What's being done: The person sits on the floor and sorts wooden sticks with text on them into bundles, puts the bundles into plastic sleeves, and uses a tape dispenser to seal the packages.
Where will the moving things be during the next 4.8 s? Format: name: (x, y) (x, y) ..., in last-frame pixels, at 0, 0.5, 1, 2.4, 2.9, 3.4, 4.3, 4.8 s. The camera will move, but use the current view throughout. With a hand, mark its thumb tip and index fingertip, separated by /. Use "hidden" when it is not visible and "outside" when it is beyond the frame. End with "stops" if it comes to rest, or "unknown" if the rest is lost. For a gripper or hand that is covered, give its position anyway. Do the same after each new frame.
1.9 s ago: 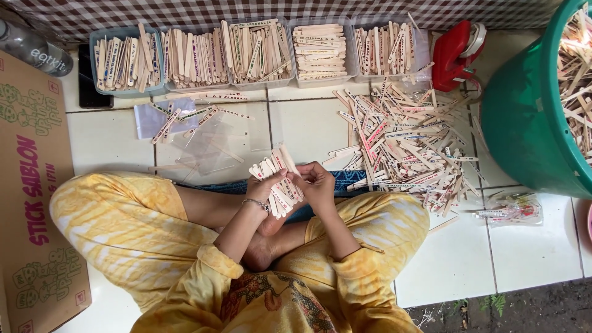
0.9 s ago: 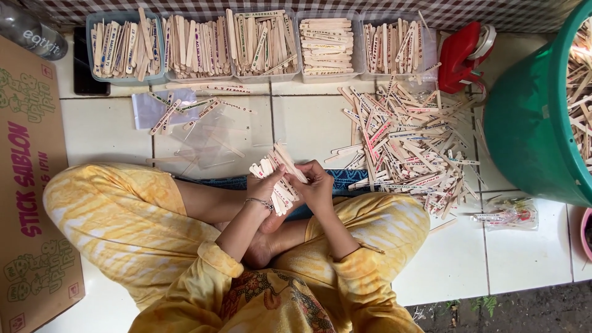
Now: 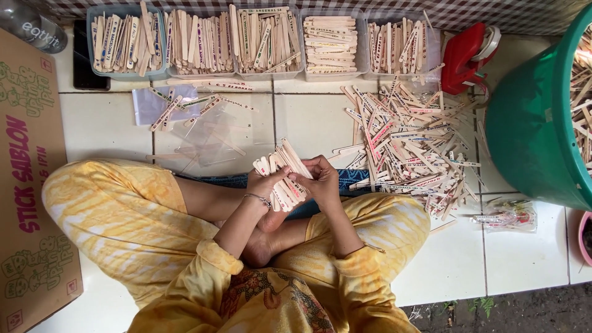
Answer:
bundle of printed wooden sticks: (283, 175) (282, 173) (284, 172) (288, 168) (288, 167) (286, 166) (289, 162) (290, 161)
left hand: (295, 169)/(285, 164) (291, 164)/(280, 158) (293, 164)/(284, 161) (290, 164)/(288, 167) (289, 167)/(285, 168) (291, 162)/(285, 162) stops

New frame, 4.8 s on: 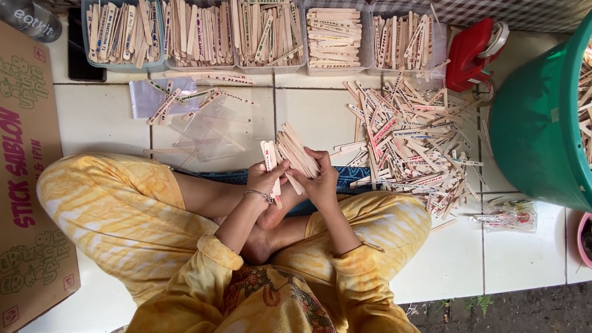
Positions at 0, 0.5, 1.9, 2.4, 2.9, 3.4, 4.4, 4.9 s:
bundle of printed wooden sticks: (292, 157) (293, 155) (293, 154) (295, 150) (298, 149) (306, 148) (299, 148) (300, 147)
left hand: (291, 158)/(285, 165) (291, 161)/(286, 161) (286, 156)/(283, 164) (294, 152)/(293, 151) (292, 159)/(292, 157) (293, 159)/(292, 158) (291, 159)/(290, 152) (293, 150)/(289, 143)
right hand: (291, 172)/(310, 150) (292, 168)/(311, 150) (288, 172)/(311, 149) (290, 167)/(316, 146) (296, 166)/(320, 147) (302, 164)/(329, 147) (293, 168)/(319, 147) (296, 172)/(320, 144)

